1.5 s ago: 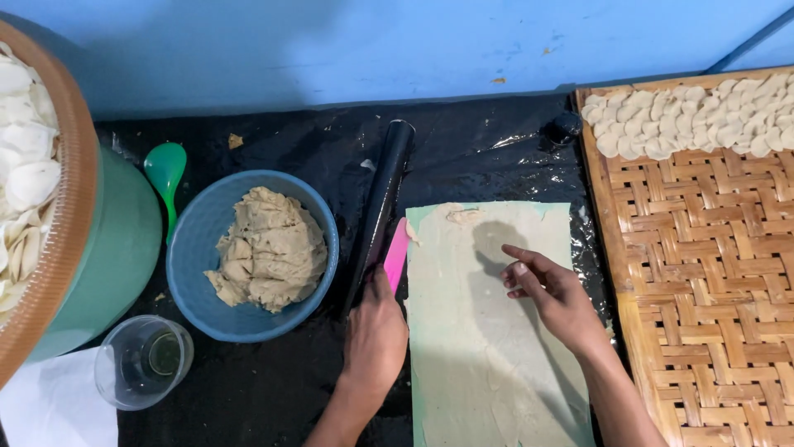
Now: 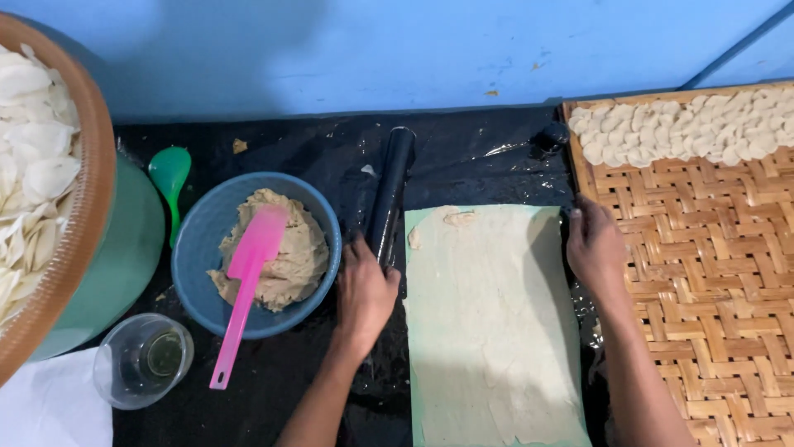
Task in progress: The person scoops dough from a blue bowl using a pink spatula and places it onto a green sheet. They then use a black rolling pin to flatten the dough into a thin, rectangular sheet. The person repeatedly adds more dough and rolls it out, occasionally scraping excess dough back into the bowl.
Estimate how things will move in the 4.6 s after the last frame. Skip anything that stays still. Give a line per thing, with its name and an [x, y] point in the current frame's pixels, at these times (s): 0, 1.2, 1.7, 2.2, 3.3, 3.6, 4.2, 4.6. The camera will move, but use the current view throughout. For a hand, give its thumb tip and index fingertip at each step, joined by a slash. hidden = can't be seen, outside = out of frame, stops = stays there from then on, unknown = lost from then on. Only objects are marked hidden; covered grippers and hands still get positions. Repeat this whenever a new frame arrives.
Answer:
black rolling pin: [385, 217] [461, 222] [457, 207] [456, 235] [462, 206] [459, 200] [451, 184] [432, 193]
left hand: [384, 262]/[353, 223] [433, 242]/[436, 207] [435, 228]/[433, 188] [439, 255]/[442, 222] [456, 177]/[441, 151] [453, 164]/[426, 134] [424, 196]/[393, 192] [397, 189]/[387, 216]
right hand: [577, 210]/[581, 196] [504, 225]/[511, 187] [502, 192]/[515, 160] [503, 244]/[515, 207] [497, 166]/[513, 141] [501, 148]/[518, 128] [594, 159]/[568, 163] [597, 190]/[570, 196]

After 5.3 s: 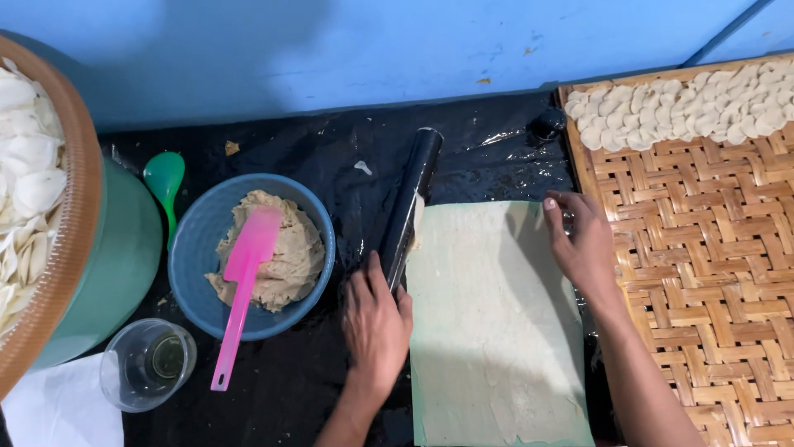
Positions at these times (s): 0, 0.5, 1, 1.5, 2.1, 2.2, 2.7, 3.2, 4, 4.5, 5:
black rolling pin: [403, 223] [398, 236] [402, 237] [400, 236] [389, 230] [396, 231] [418, 221] [440, 236] [457, 277] [452, 239] [448, 231]
left hand: [403, 289]/[373, 255] [422, 297]/[386, 253] [428, 304]/[397, 248] [408, 310]/[417, 251] [410, 299]/[384, 290] [418, 308]/[393, 297] [402, 286]/[373, 265] [413, 266]/[405, 225] [413, 305]/[406, 270] [417, 265]/[404, 226] [418, 245]/[394, 209]
right hand: [548, 203]/[548, 197] [535, 208]/[535, 203] [530, 209]/[528, 203] [533, 212]/[534, 203] [574, 202]/[577, 191] [575, 198]/[575, 185] [563, 199]/[580, 178] [445, 223]/[448, 184] [485, 295]/[484, 254] [460, 244]/[466, 201] [450, 219]/[464, 174]

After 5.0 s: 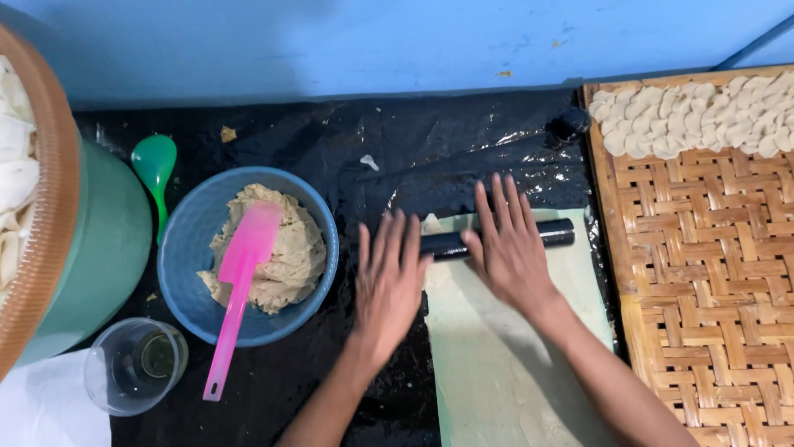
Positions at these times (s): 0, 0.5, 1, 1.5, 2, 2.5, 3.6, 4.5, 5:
pink spatula: [242, 283] [242, 283] [242, 283] [242, 283] [233, 285] [282, 270] [401, 241] [416, 304] [419, 304]
black rolling pin: [463, 245] [469, 237] [459, 194] [444, 182] [455, 161] stops
left hand: [429, 257]/[406, 217] [440, 241]/[417, 198] [412, 214]/[398, 184] [401, 192]/[373, 193] [255, 290]/[219, 272] [284, 286]/[282, 284] [407, 254]/[420, 226] [421, 299]/[413, 309] [423, 294]/[417, 295]
right hand: [465, 232]/[484, 184] [473, 231]/[485, 187] [457, 144]/[474, 117] [468, 172]/[476, 139] [478, 140]/[489, 114] [481, 138]/[493, 113] [479, 139]/[490, 112] [482, 137]/[494, 112] [483, 136]/[497, 111]

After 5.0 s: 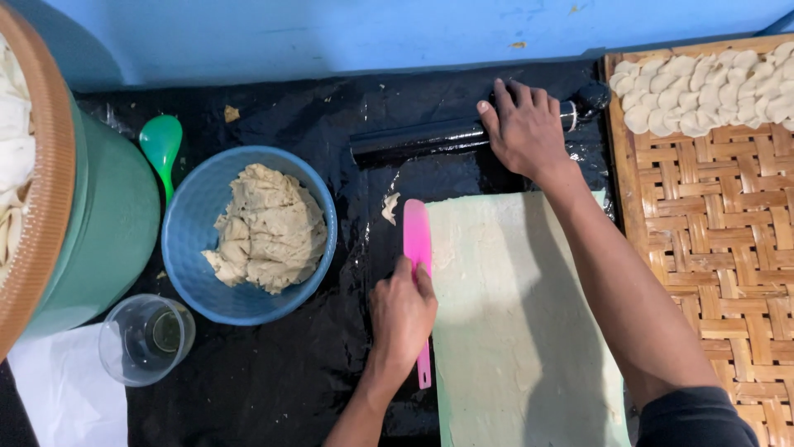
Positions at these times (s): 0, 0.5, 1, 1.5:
pink spatula: [419, 279] [410, 304] [401, 304] [402, 354]
left hand: [420, 267]/[414, 269] [413, 298]/[410, 304] [407, 295]/[406, 299] [404, 330]/[412, 336]

